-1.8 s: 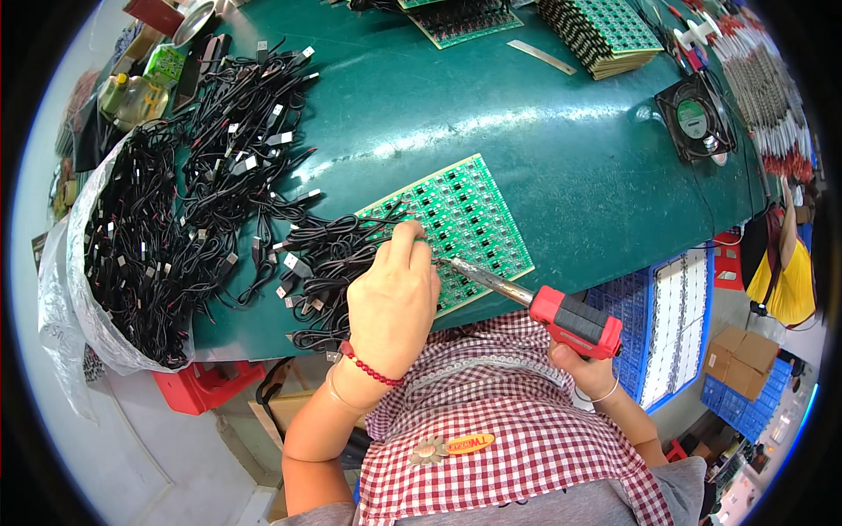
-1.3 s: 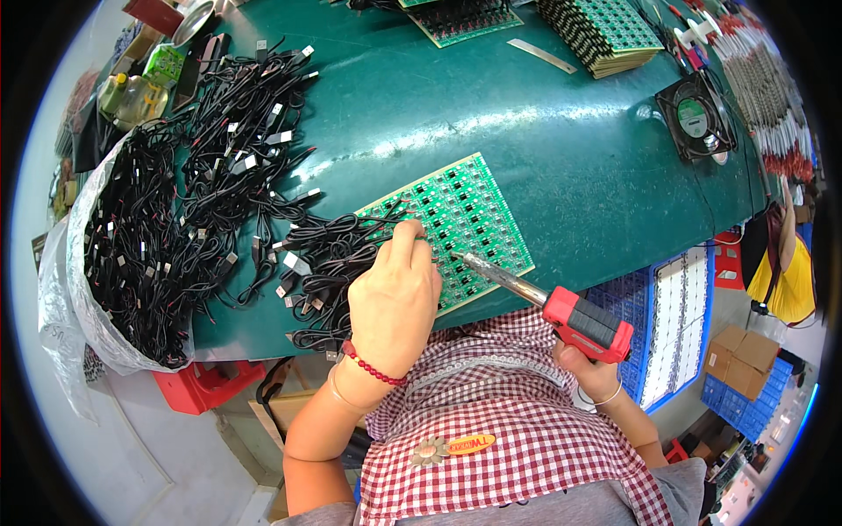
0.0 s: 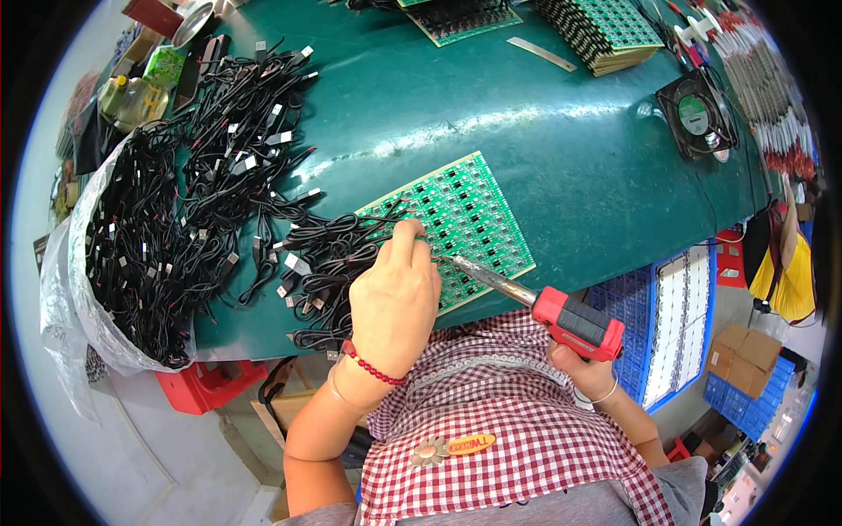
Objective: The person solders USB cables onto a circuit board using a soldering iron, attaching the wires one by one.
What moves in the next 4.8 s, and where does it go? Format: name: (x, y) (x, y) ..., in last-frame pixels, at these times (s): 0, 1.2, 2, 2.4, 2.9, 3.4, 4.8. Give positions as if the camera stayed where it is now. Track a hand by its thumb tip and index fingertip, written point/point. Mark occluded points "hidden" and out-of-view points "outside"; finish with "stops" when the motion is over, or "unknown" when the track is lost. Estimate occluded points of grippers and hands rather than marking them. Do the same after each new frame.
red soldering gun: (559, 313) (573, 309) (563, 320) (563, 321) (561, 320) (567, 319) (635, 255)
right hand: (546, 356)/(547, 332) (561, 351)/(561, 329) (549, 364)/(549, 341) (548, 364)/(550, 345) (549, 363)/(551, 342) (556, 359)/(556, 342) (623, 297)/(601, 266)

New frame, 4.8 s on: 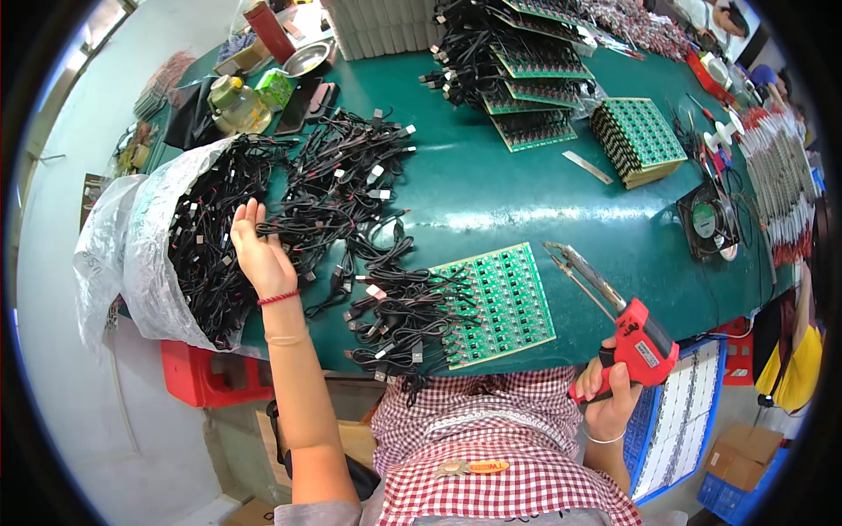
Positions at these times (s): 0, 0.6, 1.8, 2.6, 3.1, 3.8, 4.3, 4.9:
red soldering gun: (635, 331) hidden (562, 318) (544, 311) (544, 309) (578, 384) stops
black USB cable: (279, 229) (338, 236) (512, 372) (506, 370) (505, 362) (406, 330) stops
left hand: (244, 221)/(245, 206) (329, 232)/(334, 228) (511, 376)/(507, 369) (502, 374)/(495, 370) (499, 363)/(494, 359) (473, 329)/(474, 324) stops

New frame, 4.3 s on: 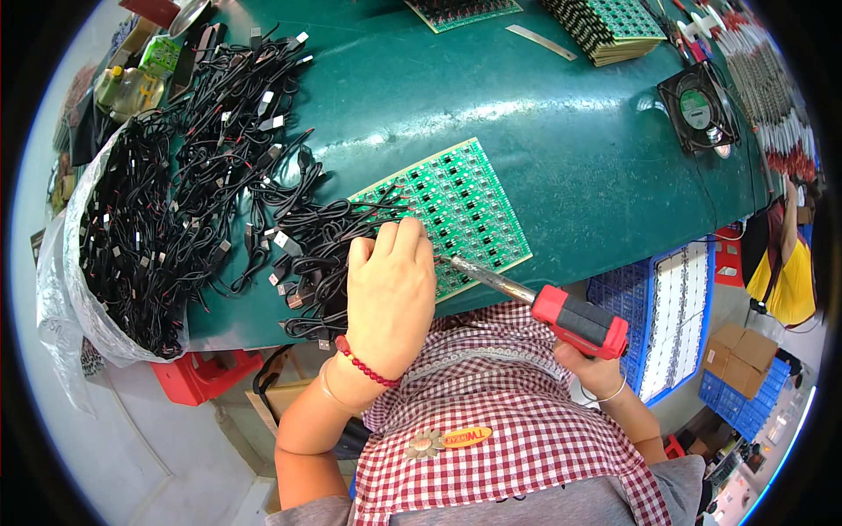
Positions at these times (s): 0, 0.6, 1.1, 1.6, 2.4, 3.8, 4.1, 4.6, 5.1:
red soldering gun: (559, 310) (565, 310) (575, 306) (567, 314) (572, 315) hidden (620, 221) (520, 219) (523, 215)
black USB cable: hidden hidden hidden hidden hidden (175, 187) (291, 246) (341, 314) (354, 323)
left hand: (421, 263)/(421, 252) (423, 262)/(424, 249) (424, 261)/(422, 253) (426, 266)/(428, 255) (426, 266)/(430, 252) (151, 162)/(164, 167) (371, 266)/(382, 262) (422, 330)/(430, 324) (423, 392)/(401, 333)

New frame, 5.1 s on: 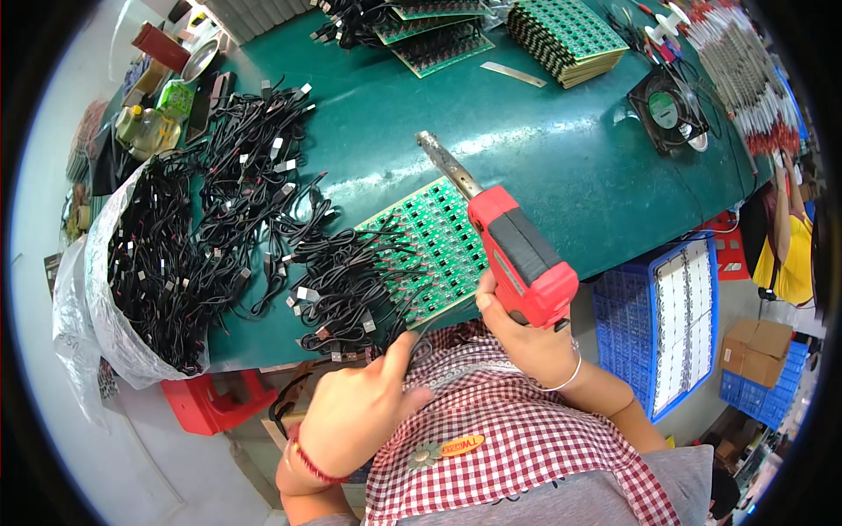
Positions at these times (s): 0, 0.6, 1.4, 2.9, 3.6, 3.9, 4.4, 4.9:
red soldering gun: (503, 231) (514, 245) (500, 249) (560, 325) (558, 327) (557, 327) (568, 325) (573, 326)
left hand: (426, 398)/(403, 346) (457, 329)/(451, 326) (457, 330)/(456, 328) (427, 297)/(421, 294) stops
right hand: (479, 310)/(493, 256) (484, 316)/(484, 301) (480, 325)/(481, 318) (554, 363)/(554, 345) (552, 368)/(553, 345) (548, 368)/(551, 345) (556, 368)/(557, 344) (564, 369)/(564, 352)

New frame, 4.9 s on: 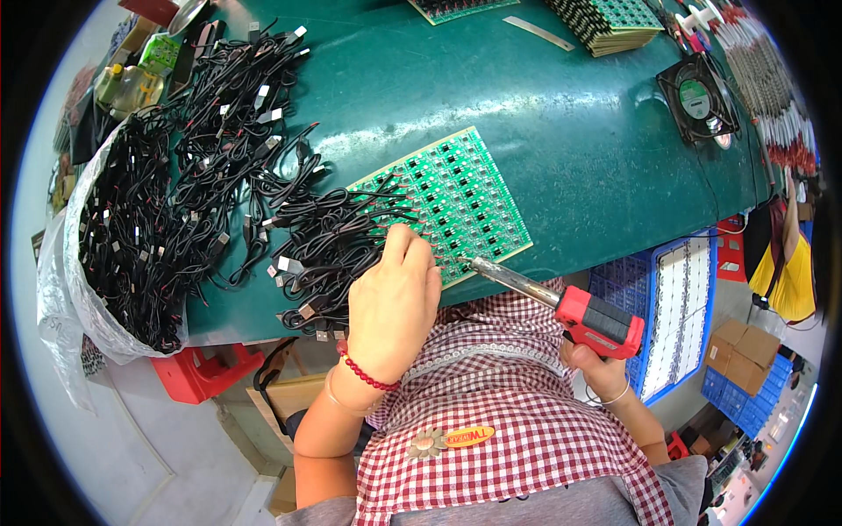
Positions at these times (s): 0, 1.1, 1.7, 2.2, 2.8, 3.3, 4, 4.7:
red soldering gun: (580, 312) (573, 321) (601, 301) (647, 267) (650, 245) (530, 211) (511, 250) (527, 233)
black USB cable: hidden hidden hidden (292, 145) (310, 176) (464, 325) (464, 319) (381, 320)
left hand: (427, 270)/(421, 269) (433, 270)/(426, 266) (435, 269)/(430, 266) (286, 138)/(285, 137) (306, 185)/(307, 200) (451, 331)/(451, 321) (450, 344)/(448, 322) (470, 315)/(463, 313)
right hand: (567, 356)/(568, 337) (556, 364)/(559, 342) (584, 342)/(578, 329) (636, 305)/(618, 274) (618, 294)/(605, 246) (491, 315)/(493, 267) (484, 320)/(495, 284) (492, 305)/(493, 295)

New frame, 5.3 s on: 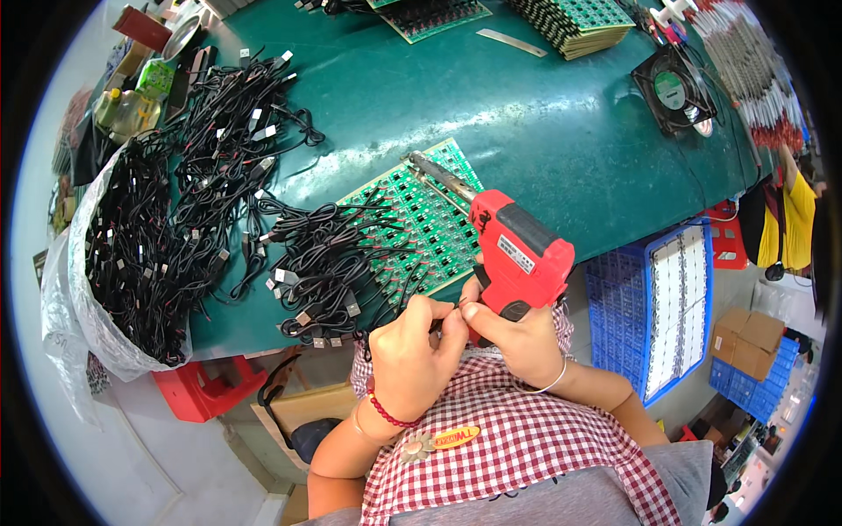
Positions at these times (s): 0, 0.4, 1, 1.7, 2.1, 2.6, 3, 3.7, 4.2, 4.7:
red soldering gun: (504, 233) (519, 238) (567, 322) (563, 322) (569, 324) (568, 325) (568, 330) (574, 329) (628, 240) (585, 192)
black USB cable: (370, 325) (345, 315) (344, 313) (344, 314) (345, 314) (343, 314) (343, 315) (346, 315) (344, 314) hidden
left hand: (455, 311)/(443, 318) (426, 292)/(426, 290) (420, 288)/(417, 288) (421, 290)/(421, 288) (421, 286)/(421, 282) (420, 286)/(420, 281) (420, 290)/(423, 283) (421, 291)/(425, 282) (421, 291)/(424, 282) (268, 184)/(263, 165)
right hand: (467, 310)/(470, 278) (493, 295)/(489, 279) (555, 362)/(556, 344) (548, 364)/(550, 346) (551, 363)/(554, 349) (552, 365)/(555, 349) (552, 368)/(555, 353) (556, 367)/(559, 350) (609, 284)/(594, 250) (565, 241)/(550, 211)

